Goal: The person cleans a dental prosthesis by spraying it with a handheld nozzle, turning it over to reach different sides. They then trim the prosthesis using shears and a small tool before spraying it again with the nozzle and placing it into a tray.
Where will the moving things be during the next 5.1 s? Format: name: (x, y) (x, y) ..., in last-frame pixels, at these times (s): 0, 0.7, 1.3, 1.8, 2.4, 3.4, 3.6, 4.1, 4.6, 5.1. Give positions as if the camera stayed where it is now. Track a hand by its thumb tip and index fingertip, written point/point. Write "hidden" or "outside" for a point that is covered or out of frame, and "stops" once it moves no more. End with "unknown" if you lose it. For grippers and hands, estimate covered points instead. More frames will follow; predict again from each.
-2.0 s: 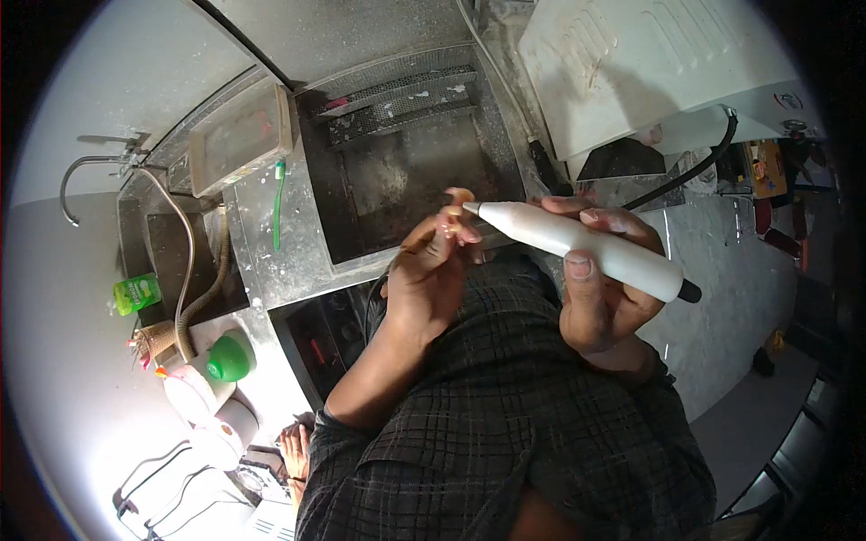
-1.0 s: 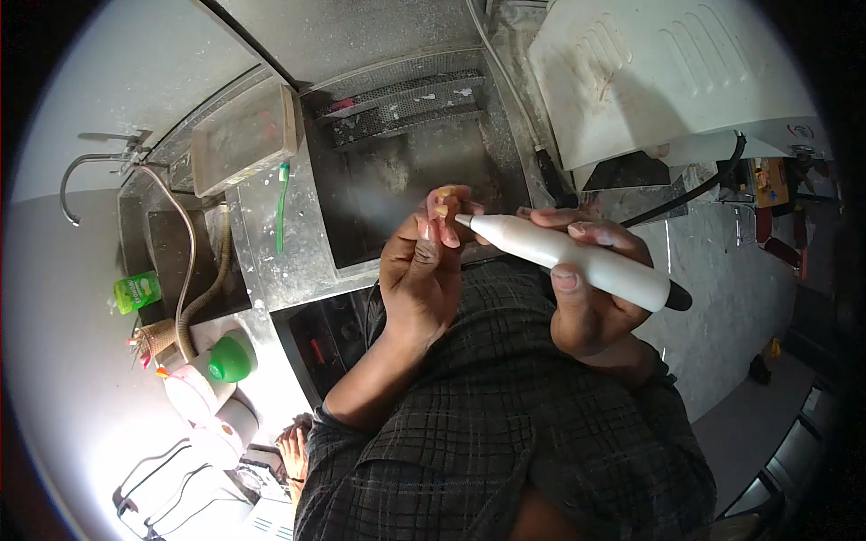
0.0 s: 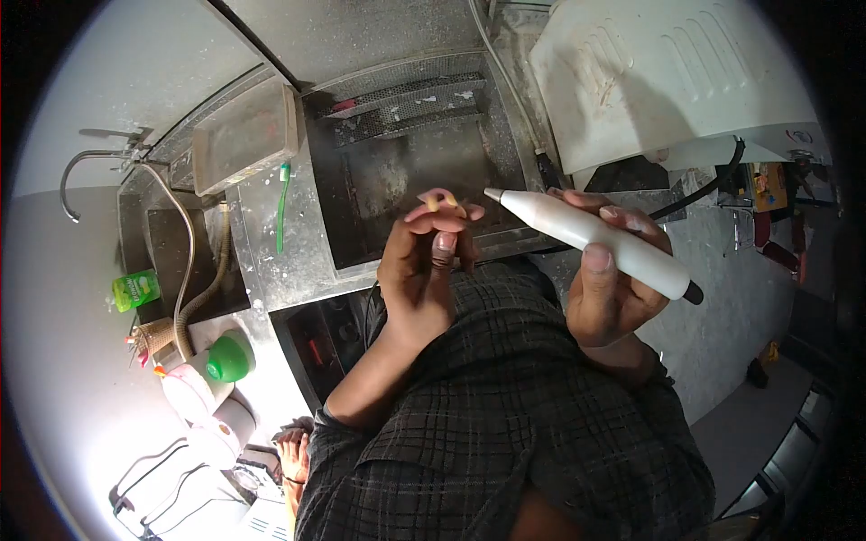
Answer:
white handheld spray nozzle with black hose: (593, 239) (577, 256) (580, 272) (594, 270) (570, 285) (573, 285) (575, 288) (594, 285) (581, 291) (553, 298)
large arched pink denture: (437, 204) (437, 203) (445, 219) (447, 220) (446, 279) (455, 286) (458, 289) (453, 249) (454, 250) (418, 246)
left hand: (459, 234)/(460, 221) (425, 231)/(409, 211) (424, 233)/(406, 224) (423, 233)/(424, 214) (437, 266)/(412, 235) (451, 265)/(421, 239) (451, 268)/(424, 241) (420, 248)/(384, 266) (418, 262)/(384, 286) (386, 249)/(359, 274)
right hand: (590, 245)/(627, 203) (566, 265)/(607, 223) (571, 284)/(605, 238) (589, 278)/(625, 230) (572, 298)/(590, 249) (579, 296)/(598, 249) (582, 296)/(596, 251) (595, 290)/(626, 250) (572, 298)/(601, 263) (540, 303)/(568, 270)

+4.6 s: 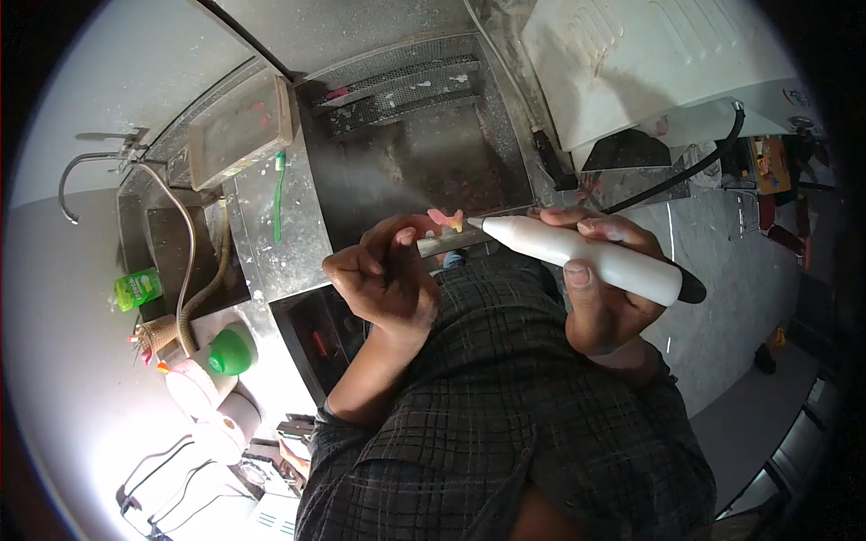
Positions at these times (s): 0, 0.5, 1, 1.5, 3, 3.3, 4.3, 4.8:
white handheld spray nozzle with black hose: (579, 254) (550, 263) (528, 266) (520, 275) (704, 265) (719, 286) (678, 232) (607, 187)
large arched pink denture: (445, 220) (412, 217) (417, 220) (414, 220) hidden hidden hidden hidden
small pink partial denture: hidden hidden hidden hidden hidden hidden (527, 163) (382, 180)
left hand: (408, 235)/(374, 261) (375, 223)/(348, 250) (380, 228)/(352, 248) (373, 231)/(349, 255) (386, 139)/(382, 131) (571, 202)/(573, 190) (521, 159)/(522, 158) (370, 171)/(370, 171)
right hand: (570, 262)/(599, 222) (536, 270)/(564, 230) (514, 271)/(542, 233) (505, 278)/(535, 241) (713, 264)/(712, 251) (731, 287)/(727, 274) (683, 225)/(681, 211) (619, 182)/(613, 159)

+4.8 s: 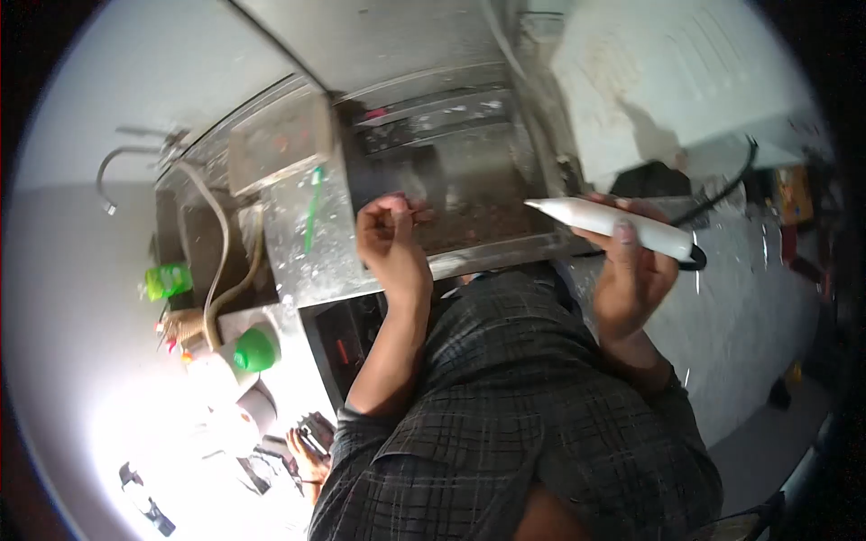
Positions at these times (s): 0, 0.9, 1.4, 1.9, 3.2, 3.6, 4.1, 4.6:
white handheld spray nozzle with black hose: (614, 225) (600, 212) (533, 209) hidden hidden hidden hidden hidden
left hand: (402, 197)/(402, 197) (361, 236)/(365, 236) (293, 204)/(296, 204) (151, 315)/(148, 320) (146, 345)/(145, 345) (139, 355)/(140, 357) (172, 326)/(167, 319) (123, 370)/(126, 368)
right hand: (625, 220)/(622, 197) (605, 200)/(598, 189) (536, 203)/(534, 203) (422, 184)/(413, 189) (403, 190)/(401, 189) (386, 185)/(386, 183) (391, 188)/(391, 182) (393, 190)/(392, 185)

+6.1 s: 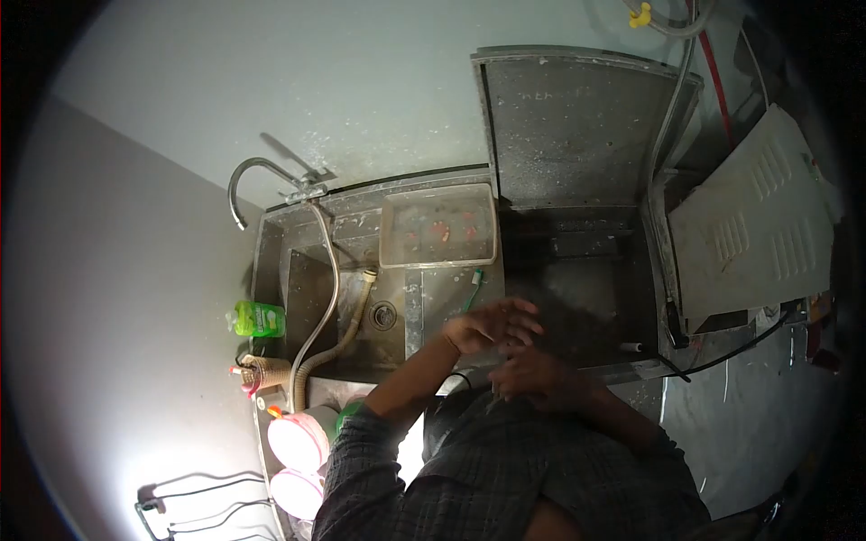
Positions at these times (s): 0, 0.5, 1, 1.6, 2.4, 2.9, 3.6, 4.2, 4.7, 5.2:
white handheld spray nozzle with black hose: (632, 348) (632, 348) (632, 348) (632, 348) (632, 348) (632, 348) (632, 348) (632, 348) (609, 336) (627, 314)
small pink partial denture: hidden hidden hidden (611, 308) (690, 320) (699, 315) (652, 313) (605, 308) (544, 291) (583, 290)
scissor-like metal forceps: (503, 379) (583, 324) (582, 328) (637, 346) (692, 354) (700, 353) (659, 345) (613, 335) (557, 322) (588, 336)
left hand: (495, 336)/(534, 307) (408, 233)/(412, 221) (464, 224)/(470, 217) (607, 308)/(612, 299) (686, 316)/(690, 308) (698, 319)/(701, 309) (662, 339)/(665, 347) (626, 330)/(624, 336) (570, 318)/(577, 322) (602, 341)/(606, 346)
right hand: (510, 389)/(504, 387) (573, 336)/(584, 343) (607, 337)/(586, 343) (646, 364)/(631, 364) (691, 388)/(689, 373) (701, 380)/(697, 371) (664, 366)/(669, 344) (624, 361)/(627, 341) (598, 340)/(597, 327) (638, 307)/(626, 312)

